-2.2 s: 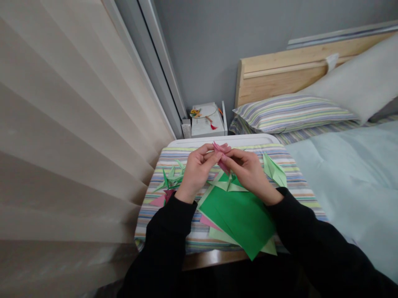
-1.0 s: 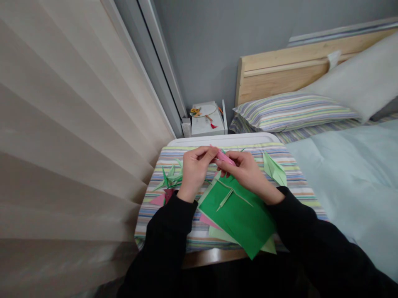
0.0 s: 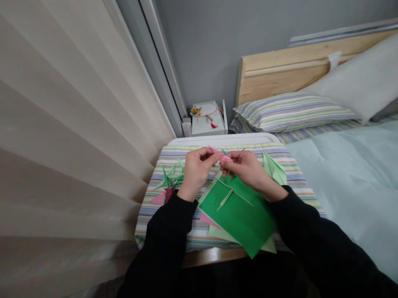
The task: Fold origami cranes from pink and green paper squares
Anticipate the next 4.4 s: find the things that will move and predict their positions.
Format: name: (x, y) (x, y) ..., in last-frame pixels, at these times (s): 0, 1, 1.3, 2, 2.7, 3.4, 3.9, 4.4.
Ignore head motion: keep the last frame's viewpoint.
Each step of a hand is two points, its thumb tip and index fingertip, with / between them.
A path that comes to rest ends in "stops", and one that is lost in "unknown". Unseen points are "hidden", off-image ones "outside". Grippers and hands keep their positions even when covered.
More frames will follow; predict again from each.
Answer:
pink origami crane: (224, 158) (219, 164) (221, 166) (224, 155) (224, 150) (226, 149) (222, 150) (219, 152)
left hand: (223, 153)/(222, 159) (221, 149)/(218, 155) (215, 147)/(214, 152) (225, 153)/(219, 154) (221, 152)/(219, 153) (222, 153)/(221, 153) (226, 155)/(227, 159) (222, 150)/(223, 159)
right hand: (218, 162)/(222, 169) (220, 162)/(225, 167) (220, 164)/(227, 170) (227, 152)/(230, 155) (226, 153)/(226, 156) (227, 153)/(229, 155) (227, 156)/(227, 157) (226, 158)/(224, 161)

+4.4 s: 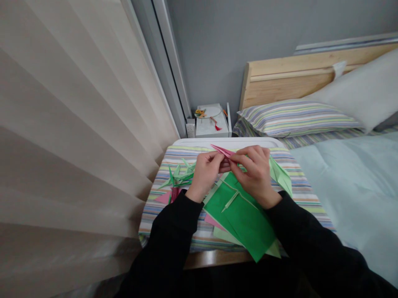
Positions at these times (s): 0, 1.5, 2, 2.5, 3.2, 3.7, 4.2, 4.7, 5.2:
pink origami crane: (226, 153) (226, 152) (233, 161) (234, 162) (233, 166) (233, 166) (232, 165) (235, 163) (233, 160)
left hand: (229, 152)/(229, 161) (231, 155)/(229, 154) (239, 161)/(232, 159) (238, 161)/(234, 158) (239, 162)/(234, 162) (239, 161)/(235, 162) (235, 158)/(233, 160) (239, 161)/(228, 145) (231, 160)/(226, 160)
right hand: (232, 159)/(230, 162) (226, 162)/(234, 162) (230, 157)/(238, 157) (234, 155)/(237, 163) (233, 158)/(238, 162) (235, 154)/(237, 163) (233, 159)/(239, 171) (233, 159)/(237, 161) (234, 160)/(239, 164)

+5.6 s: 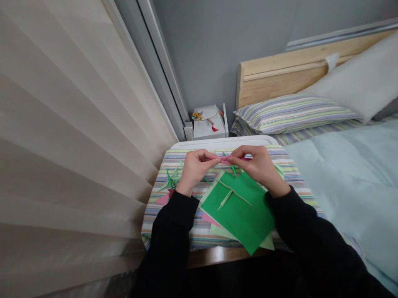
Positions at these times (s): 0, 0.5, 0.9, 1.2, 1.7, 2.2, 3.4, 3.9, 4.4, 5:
left hand: (223, 160)/(217, 160) (216, 151)/(210, 149) (220, 155)/(212, 149) (220, 152)/(212, 155) (224, 156)/(218, 152) (222, 159)/(223, 152) (223, 156)/(222, 156) (219, 154)/(224, 156) (221, 157)/(220, 153) (228, 161)/(222, 157)
right hand: (227, 158)/(231, 162) (231, 151)/(238, 149) (223, 159)/(229, 156) (219, 163)/(227, 159) (220, 160)/(229, 156) (226, 156)/(224, 153) (224, 159)/(220, 161) (225, 160)/(221, 162) (225, 156)/(224, 156) (224, 156)/(226, 160)

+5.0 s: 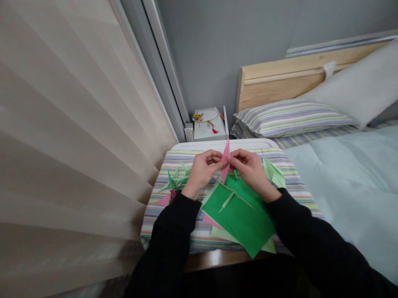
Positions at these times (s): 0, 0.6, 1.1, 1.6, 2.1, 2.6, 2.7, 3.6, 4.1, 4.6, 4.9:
pink origami crane: (226, 160) (228, 170) (229, 168) (219, 158) (219, 158) (219, 159) (218, 158) (220, 152) (222, 152) (225, 152) (226, 152)
left hand: (230, 163)/(224, 159) (235, 171)/(230, 173) (236, 171)/(228, 173) (220, 153)/(215, 153) (215, 149)/(214, 152) (223, 156)/(221, 157) (220, 154)/(217, 154) (223, 154)/(221, 154) (224, 163)/(223, 155) (223, 161)/(226, 157) (223, 161)/(226, 160)
right hand: (226, 158)/(228, 162) (228, 156)/(235, 163) (245, 141)/(243, 153) (224, 159)/(227, 164) (224, 160)/(226, 166) (220, 162)/(224, 166) (220, 163)/(224, 167) (224, 160)/(223, 159) (227, 164)/(223, 158) (227, 164)/(221, 161) (226, 161)/(227, 164)

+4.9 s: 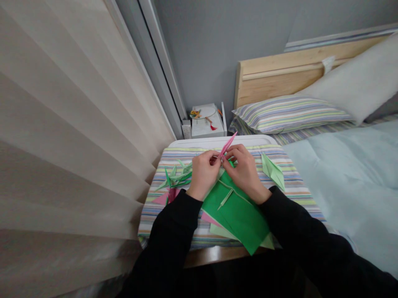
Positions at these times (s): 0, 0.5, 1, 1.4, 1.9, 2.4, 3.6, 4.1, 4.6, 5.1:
pink origami crane: (225, 149) (223, 151) (206, 155) (220, 161) (223, 158) (225, 158) (224, 156) (226, 156) (226, 160) (227, 157)
left hand: (221, 158)/(225, 157) (224, 156)/(222, 161) (222, 151)/(222, 153) (236, 165)/(230, 146) (229, 157)/(224, 155) (228, 160)/(223, 164) (230, 162)/(228, 162) (235, 163)/(224, 153) (232, 161)/(222, 155) (230, 160)/(226, 159)
right hand: (224, 158)/(226, 161) (225, 157)/(225, 158) (219, 166)/(213, 168) (223, 157)/(223, 158) (226, 151)/(227, 153) (225, 161)/(228, 155) (228, 156)/(229, 155) (228, 150)/(234, 151) (227, 151)/(236, 146) (224, 156)/(227, 158)

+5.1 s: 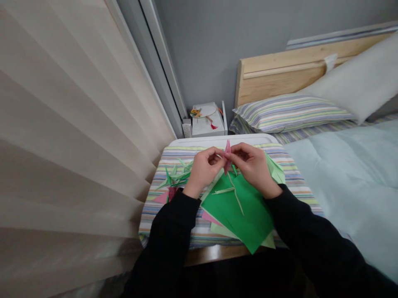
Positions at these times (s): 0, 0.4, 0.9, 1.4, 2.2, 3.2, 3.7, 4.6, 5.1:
left hand: (230, 159)/(227, 158) (228, 156)/(225, 155) (222, 156)/(223, 157) (223, 154)/(226, 157) (223, 154)/(225, 156) (228, 158)/(220, 143) (228, 157)/(224, 150) (224, 154)/(225, 153) (228, 154)/(224, 158)

